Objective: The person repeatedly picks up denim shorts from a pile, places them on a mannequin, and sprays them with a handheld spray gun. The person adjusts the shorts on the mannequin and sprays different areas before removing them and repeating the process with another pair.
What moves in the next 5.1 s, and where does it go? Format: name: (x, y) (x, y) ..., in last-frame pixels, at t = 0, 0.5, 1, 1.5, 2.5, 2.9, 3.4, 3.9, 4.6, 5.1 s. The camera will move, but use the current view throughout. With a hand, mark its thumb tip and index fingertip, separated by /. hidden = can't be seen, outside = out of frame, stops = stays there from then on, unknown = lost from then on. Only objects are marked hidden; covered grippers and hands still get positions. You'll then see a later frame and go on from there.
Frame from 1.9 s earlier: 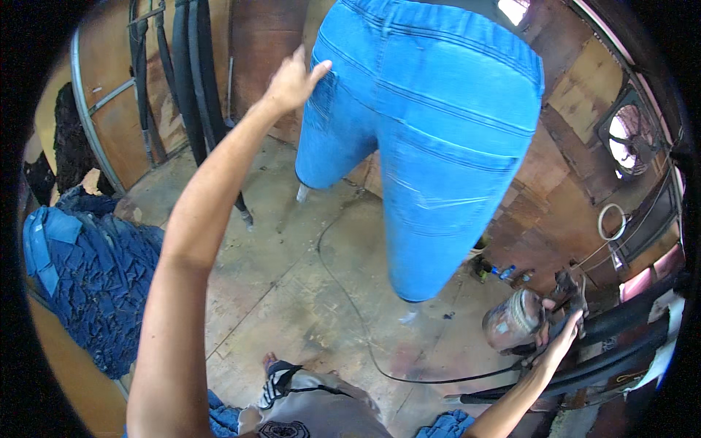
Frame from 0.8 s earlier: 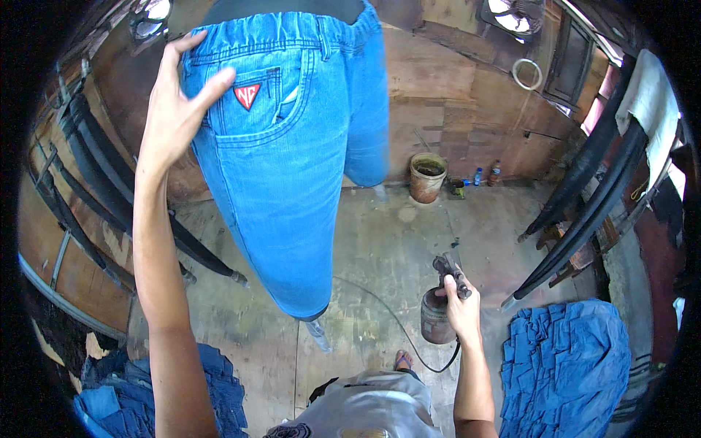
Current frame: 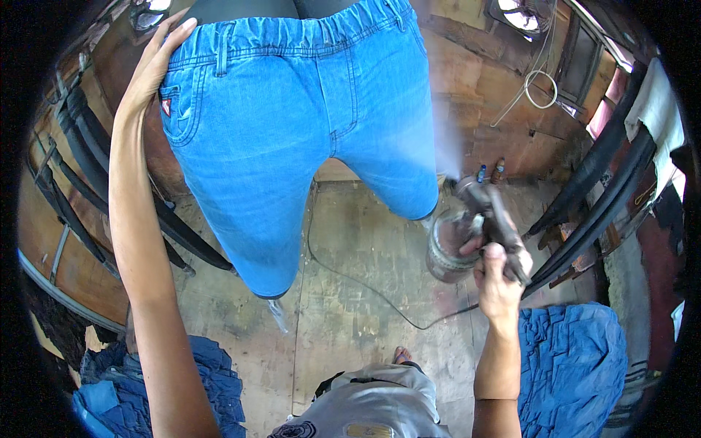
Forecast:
blue denim shorts: (305, 126) (305, 116) (307, 119) (300, 131) (308, 160) (340, 149) (333, 95) (314, 106) (299, 100) (294, 99)
black inflatable mannequin legs: (290, 11) (289, 10) (293, 10) (297, 107) (304, 134) (338, 123) outside outside outside outside
metal spray gun with canister: (471, 228) (461, 199) (445, 287) (373, 282) (439, 312) (477, 260) (467, 254) (454, 269) (415, 195) (397, 225)
left hand: (187, 24)/(192, 12) (195, 29)/(195, 12) (206, 26)/(202, 13) (231, 15)/(203, 10) (326, 36)/outside (391, 25)/outside (313, 19)/outside (367, 6)/outside (260, 18)/outside (259, 61)/outside
right hand: (490, 242)/(489, 206) (480, 199)/(477, 178) (428, 259)/(436, 254) (407, 291)/(393, 274) (427, 288)/(425, 291) (491, 245)/(479, 241) (477, 255)/(489, 215) (459, 245)/(464, 227) (418, 183)/(421, 160) (391, 204)/(390, 187)

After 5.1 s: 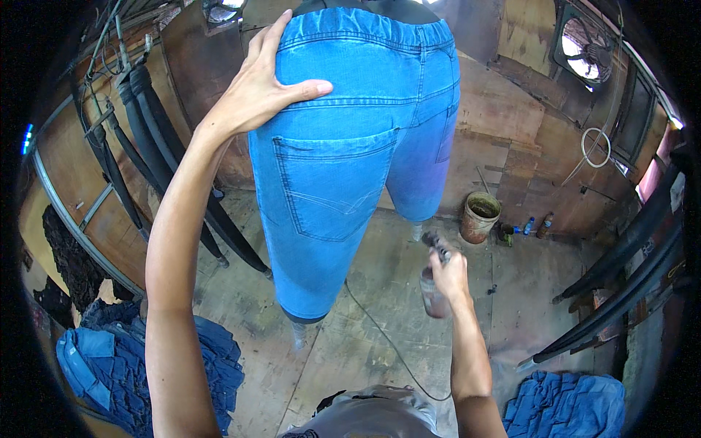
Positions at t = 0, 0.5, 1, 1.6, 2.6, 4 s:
blue denim shorts: (356, 137) (359, 151) (361, 146) (363, 140) (416, 132) (392, 138)
black inflatable mannequin legs: (367, 9) (377, 118) (384, 113) (392, 108) (396, 24) (390, 123)
metal spray gun with canister: (436, 274) (412, 300) (387, 304) (415, 257) (484, 325) (546, 232)
right hand: (434, 252)/(437, 234) (420, 294)/(424, 274) (390, 318)/(404, 284) (446, 258)/(436, 241) (489, 317)/(492, 296) (455, 377)/(465, 363)

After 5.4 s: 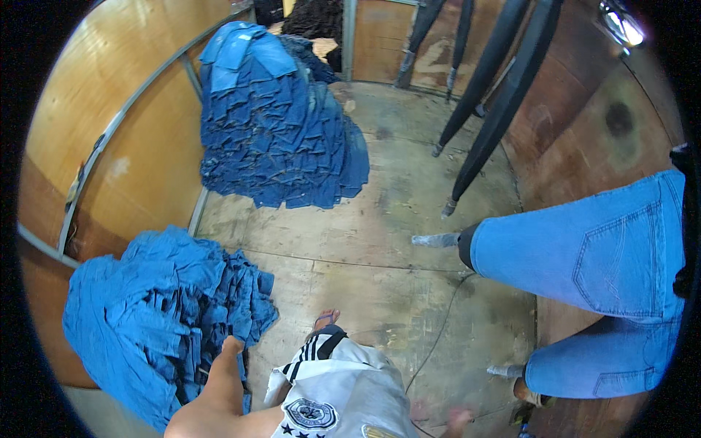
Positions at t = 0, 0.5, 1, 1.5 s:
blue denim shorts: (608, 285) (608, 285) (608, 285) (611, 338)
black inflatable mannequin legs: (624, 285) (624, 285) (624, 285) (635, 327)
left hand: (241, 345)/(235, 345) (307, 364)/(302, 366) (414, 232)/(407, 231) (512, 212)/(509, 223)
right hand: (471, 408)/(464, 406) (544, 385)/(538, 380) (519, 402)/(514, 393) (501, 413)/(503, 400)

